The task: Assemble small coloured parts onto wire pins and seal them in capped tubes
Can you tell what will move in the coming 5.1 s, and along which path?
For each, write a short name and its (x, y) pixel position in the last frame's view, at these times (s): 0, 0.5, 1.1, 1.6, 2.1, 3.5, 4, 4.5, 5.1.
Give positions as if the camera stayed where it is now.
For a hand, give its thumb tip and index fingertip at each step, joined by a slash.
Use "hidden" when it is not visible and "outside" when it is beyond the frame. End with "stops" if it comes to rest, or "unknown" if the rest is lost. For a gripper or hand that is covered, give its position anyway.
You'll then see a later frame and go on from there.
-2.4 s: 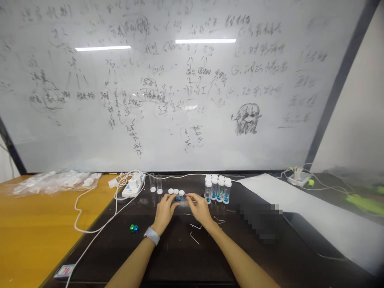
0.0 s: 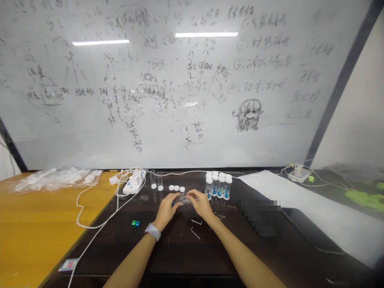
clear plastic tube: (179, 198) (173, 194) (175, 198) (179, 204) (179, 202) (216, 193) stops
white tube cap: (182, 189) (182, 189) (183, 188) (181, 188) (177, 191) (217, 182) stops
blue metallic bead: (137, 224) (137, 224) (137, 224) (137, 224) (137, 224) (137, 224) hidden hidden (176, 206)
left hand: (182, 203)/(182, 194) (178, 197)/(175, 190) (181, 201)/(178, 194) (183, 203)/(182, 194) (183, 202)/(183, 195) (186, 207)/(186, 204) (144, 219)/(146, 211) unknown
right hand: (187, 196)/(186, 196) (190, 192)/(189, 190) (182, 190)/(184, 187) (183, 191)/(177, 184) (181, 192)/(174, 189) (217, 190)/(217, 180) (203, 203)/(201, 201) (197, 218)/(198, 222) (208, 216)/(207, 216)

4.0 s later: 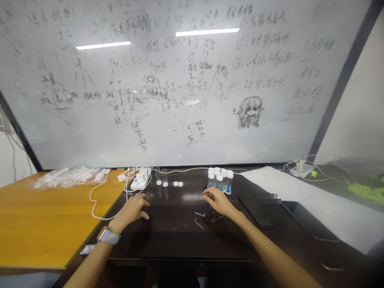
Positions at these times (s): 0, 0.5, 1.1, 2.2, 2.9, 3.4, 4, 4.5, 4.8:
thin wire pin: hidden hidden (209, 200) (185, 195) stops
right hand: (205, 197)/(204, 195) (200, 211)/(201, 214) (211, 208)/(209, 209) (188, 190)/(188, 190) (186, 193)/(185, 191) (200, 215)/(199, 216) (198, 212)/(196, 214) (185, 199)/(184, 201) (185, 199)/(184, 202)

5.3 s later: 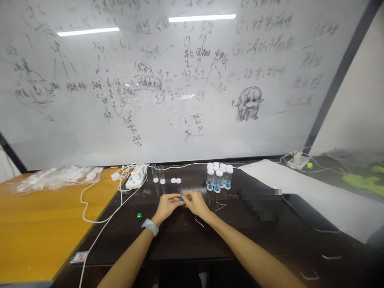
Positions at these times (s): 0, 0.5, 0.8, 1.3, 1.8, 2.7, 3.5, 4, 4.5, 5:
small silver hex key: hidden hidden hidden hidden hidden hidden (195, 208) (187, 197) stops
right hand: (183, 196)/(182, 200) (184, 197)/(183, 199) (183, 197)/(182, 199) (184, 197)/(184, 199) (185, 196)/(184, 200) (183, 196)/(183, 197) (196, 207)/(197, 209) (187, 197)/(184, 197) (186, 198)/(184, 200) (186, 199)/(186, 200)

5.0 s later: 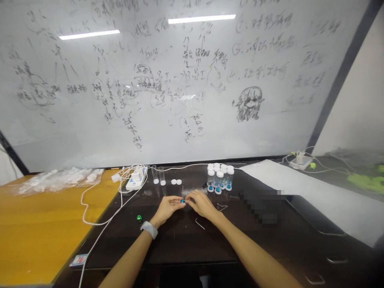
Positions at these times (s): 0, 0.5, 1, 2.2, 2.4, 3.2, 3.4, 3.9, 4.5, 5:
thin wire pin: (182, 193) (182, 193) (183, 193) (181, 191) (182, 192) (181, 193) (180, 191) (179, 192) (177, 191) (169, 189)
small silver hex key: (187, 199) (186, 199) (186, 200) (185, 199) (185, 199) (185, 200) (185, 199) (183, 199) (183, 199) (188, 209)
left hand: (185, 205)/(184, 199) (185, 205)/(184, 199) (185, 205)/(183, 199) (184, 204)/(183, 198) (184, 204)/(183, 199) (183, 204)/(182, 198) (182, 202)/(181, 198) (181, 202)/(180, 198) (181, 200)/(179, 197) (176, 195)/(175, 195)
right hand: (186, 200)/(186, 201) (187, 199)/(185, 202) (186, 200)/(186, 201) (187, 200)/(185, 201) (186, 199)/(186, 202) (184, 198)/(186, 201) (185, 198)/(185, 200) (187, 200)/(183, 199) (187, 200)/(185, 201) (198, 191)/(197, 190)

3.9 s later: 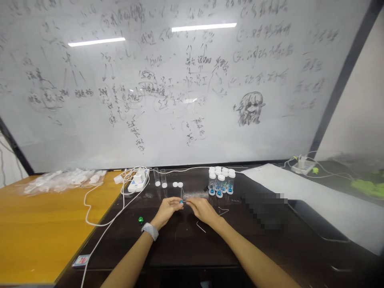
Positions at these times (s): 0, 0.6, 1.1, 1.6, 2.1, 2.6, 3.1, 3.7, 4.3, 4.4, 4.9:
blue metallic bead: (181, 203) (180, 201) (178, 200) (179, 201) (177, 199) (172, 198) (178, 196) stops
thin wire pin: (181, 194) (178, 193) (171, 192) (171, 192) (171, 192) hidden hidden hidden hidden hidden hidden
small silver hex key: (185, 202) (185, 201) (190, 211) stops
small black screw-on part: hidden hidden hidden hidden (188, 197) (175, 198) (181, 196) stops
left hand: (183, 204)/(182, 201) (183, 203)/(181, 200) (178, 197)/(177, 197) (178, 198)/(178, 198) (177, 197)/(175, 197) (172, 194)/(170, 196) (176, 196)/(175, 195) (179, 198)/(178, 196) stops
right hand: (189, 203)/(185, 202) (189, 202)/(187, 204) (200, 195)/(199, 193) (203, 190)/(201, 188) (188, 201)/(183, 192) (176, 202)/(175, 202) (182, 195)/(182, 197) (182, 201)/(182, 199) (181, 197)/(182, 194) (182, 198)/(181, 194) (185, 193)/(184, 205)

